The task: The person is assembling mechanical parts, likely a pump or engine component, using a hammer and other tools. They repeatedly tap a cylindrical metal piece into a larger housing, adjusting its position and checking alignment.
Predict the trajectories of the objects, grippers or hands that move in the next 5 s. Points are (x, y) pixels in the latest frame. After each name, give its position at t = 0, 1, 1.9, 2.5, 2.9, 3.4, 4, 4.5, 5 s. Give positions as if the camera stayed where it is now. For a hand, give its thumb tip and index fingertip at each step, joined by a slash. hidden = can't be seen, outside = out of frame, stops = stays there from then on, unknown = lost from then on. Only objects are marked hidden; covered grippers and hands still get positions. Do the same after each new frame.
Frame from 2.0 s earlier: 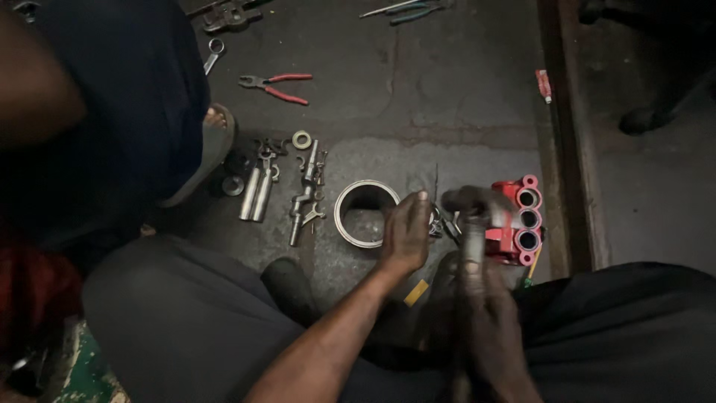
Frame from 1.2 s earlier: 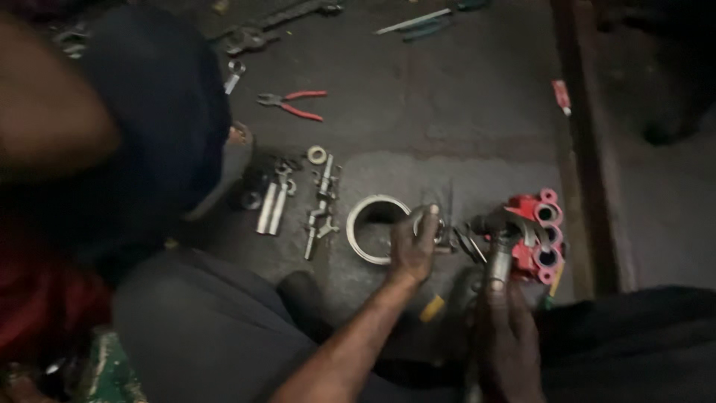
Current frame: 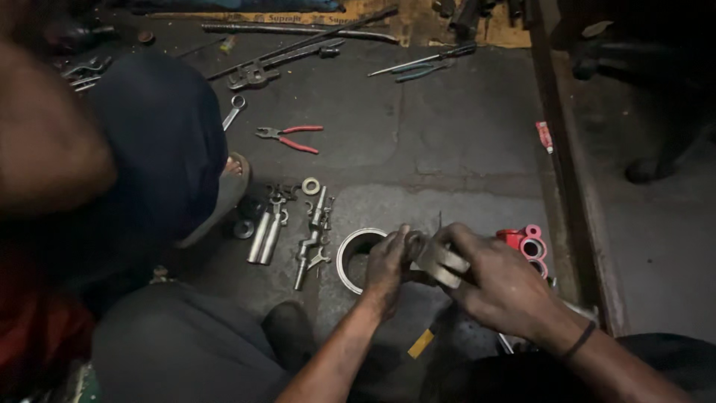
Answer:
steel claw hammer: (459, 269) (450, 227) (441, 241) (457, 229) (465, 241) (465, 247) (468, 239) (465, 238) (458, 247)
dark seal ring: hidden hidden (406, 239) (410, 244) (409, 239) (417, 246) (420, 247) (413, 246) (413, 245)
left hand: (401, 234)/(417, 241) (387, 223)/(418, 221) (403, 247)/(413, 229) (401, 235)/(399, 230) (405, 233)/(415, 240) stops
right hand: (454, 281)/(443, 247) (411, 244)/(418, 226) (416, 243)/(415, 227) (430, 231)/(427, 215) (441, 256)/(446, 247) (439, 260)/(464, 262) (435, 252)/(451, 243) (442, 253)/(473, 255) (434, 257)/(463, 256)

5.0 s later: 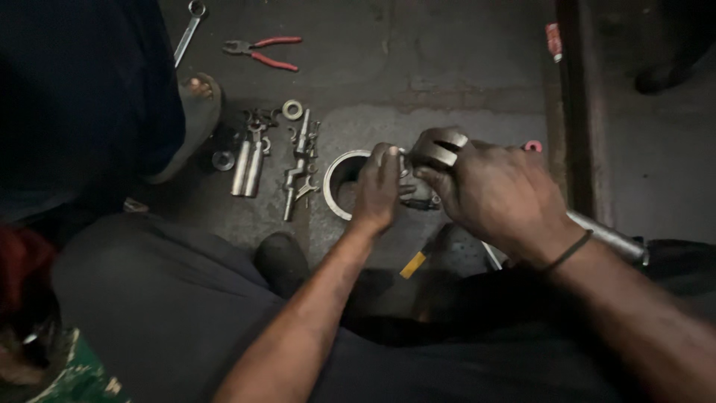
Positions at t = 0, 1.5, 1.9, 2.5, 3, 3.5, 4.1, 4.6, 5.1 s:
steel claw hammer: (453, 159) (448, 160) (466, 145) (478, 128) (454, 151) (457, 171) (442, 161) (445, 146) (469, 133)
steel plunger with connecting rod: (401, 166) (398, 176) (407, 171) (388, 164) (401, 169) (402, 170) (397, 164) (395, 158) (404, 143)
dark seal ring: (402, 162) (399, 174) (408, 168) (389, 162) (403, 163) (416, 148) (399, 153) (397, 149) (405, 134)
left hand: (394, 151)/(401, 157) (392, 161)/(400, 167) (399, 157)/(402, 164) (414, 175)/(397, 158) (417, 180)/(409, 145) (429, 174)/(406, 149) (398, 153)/(407, 156) (400, 147)/(392, 154) (425, 133)/(407, 128)
right hand: (425, 172)/(458, 170) (422, 175)/(444, 164) (432, 167)/(443, 141) (445, 133)/(464, 133) (407, 156)/(423, 152) (423, 151)/(420, 145) (413, 148)/(404, 152) (414, 143)/(410, 151) (435, 132)/(429, 117)

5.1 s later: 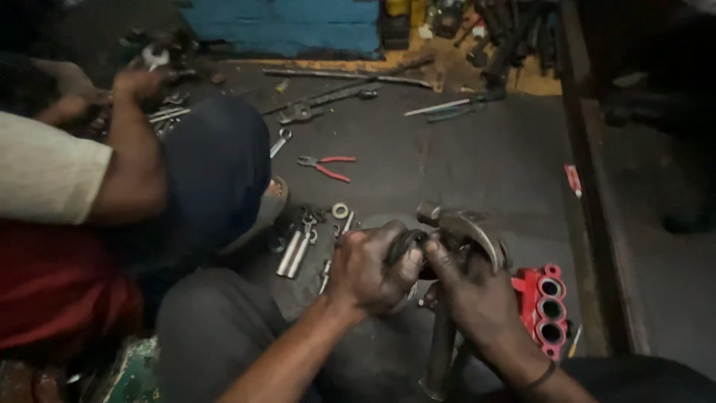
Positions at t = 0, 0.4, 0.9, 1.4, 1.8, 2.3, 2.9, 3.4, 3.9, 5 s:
steel claw hammer: (456, 252) (465, 247) (480, 246) (459, 211) (441, 216) (448, 221) (445, 225) (448, 232) (445, 235) (448, 265)
steel plunger with connecting rod: (407, 253) (403, 221) (354, 170) (352, 181) (366, 203) (369, 207) (367, 216) (383, 236) (384, 247) (422, 272)
dark seal ring: (409, 246) (413, 213) (354, 161) (350, 171) (366, 196) (370, 202) (368, 210) (386, 233) (403, 243) (424, 266)
left hand: (420, 248)/(412, 242) (420, 221)/(406, 224) (348, 156)/(357, 198) (353, 171)/(352, 193) (369, 190)/(370, 205) (375, 199)/(369, 207) (374, 205)/(368, 211) (389, 232)/(381, 235) (406, 275)/(377, 249) (419, 246)/(427, 268)
right hand: (430, 248)/(429, 236) (438, 226)/(430, 228) (469, 218)/(458, 198) (441, 237)/(434, 223) (430, 233)/(429, 227) (430, 240)/(431, 233) (436, 241)/(440, 224) (417, 237)/(420, 231) (411, 243)/(414, 238) (421, 261)/(426, 270)

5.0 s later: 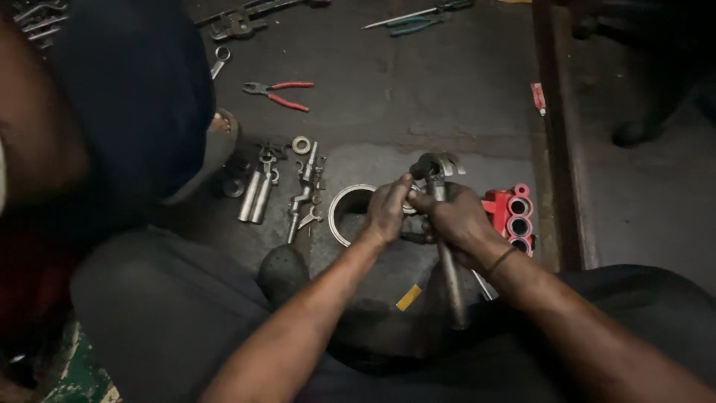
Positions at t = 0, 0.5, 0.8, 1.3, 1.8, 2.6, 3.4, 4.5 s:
steel claw hammer: (439, 196) (435, 195) (438, 197) (456, 197) (448, 198) (451, 190) (442, 198) (449, 192)
steel plunger with connecting rod: (408, 206) (406, 208) (409, 211) (420, 212) (423, 209) (412, 201) (412, 200) (378, 240)
left hand: (405, 178)/(412, 201) (406, 175)/(413, 196) (415, 184)/(414, 192) (428, 192)/(421, 188) (419, 196)/(423, 195) (406, 190)/(415, 183) (415, 198)/(413, 188) (406, 204)/(399, 201)
right hand: (411, 194)/(414, 203) (411, 197)/(417, 202) (416, 197)/(425, 199) (428, 192)/(434, 200) (424, 195)/(426, 208) (435, 190)/(433, 190) (416, 197)/(425, 191) (424, 189)/(427, 192)

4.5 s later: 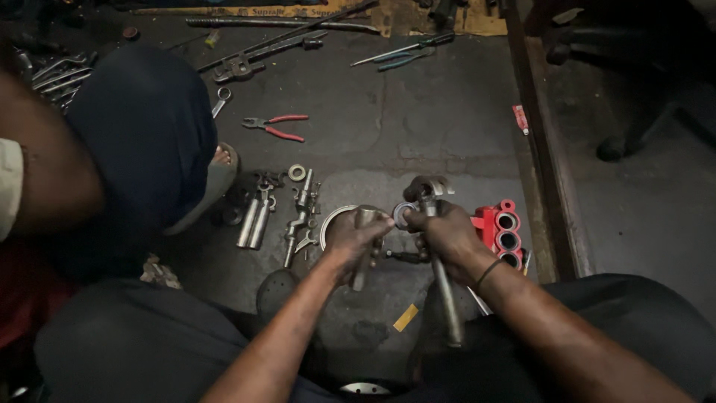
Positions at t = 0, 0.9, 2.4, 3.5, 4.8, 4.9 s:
steel claw hammer: (431, 213) (402, 238) (406, 232) (407, 236) (427, 221) (422, 223)
steel plunger with connecting rod: (365, 263) (352, 252) (357, 242) (359, 239) (385, 217) (392, 217)
left hand: (390, 226)/(384, 224) (379, 235)/(375, 236) (383, 242)/(372, 241) (383, 242)/(374, 241) (396, 232)/(395, 209) (394, 226)/(400, 211)
right hand: (405, 211)/(409, 213) (399, 251)/(408, 236) (398, 245)/(410, 242) (402, 245)/(416, 237) (401, 220)/(406, 212) (398, 222)/(403, 217)

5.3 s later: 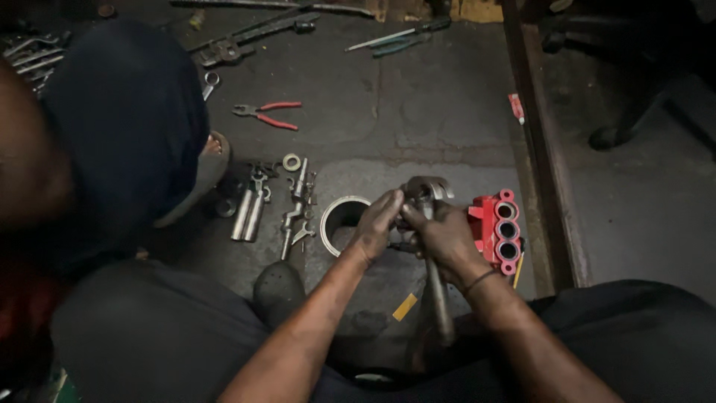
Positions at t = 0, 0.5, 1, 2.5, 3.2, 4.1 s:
left hand: (397, 196)/(412, 199) (397, 210)/(404, 209) (389, 218)/(393, 211) (367, 180)/(395, 207) (366, 178)/(395, 195) (390, 194)/(406, 207)
right hand: (406, 208)/(407, 215) (402, 210)/(405, 219) (397, 212)/(404, 211) (404, 197)/(405, 221) (419, 241)/(424, 226) (416, 218)/(432, 235)

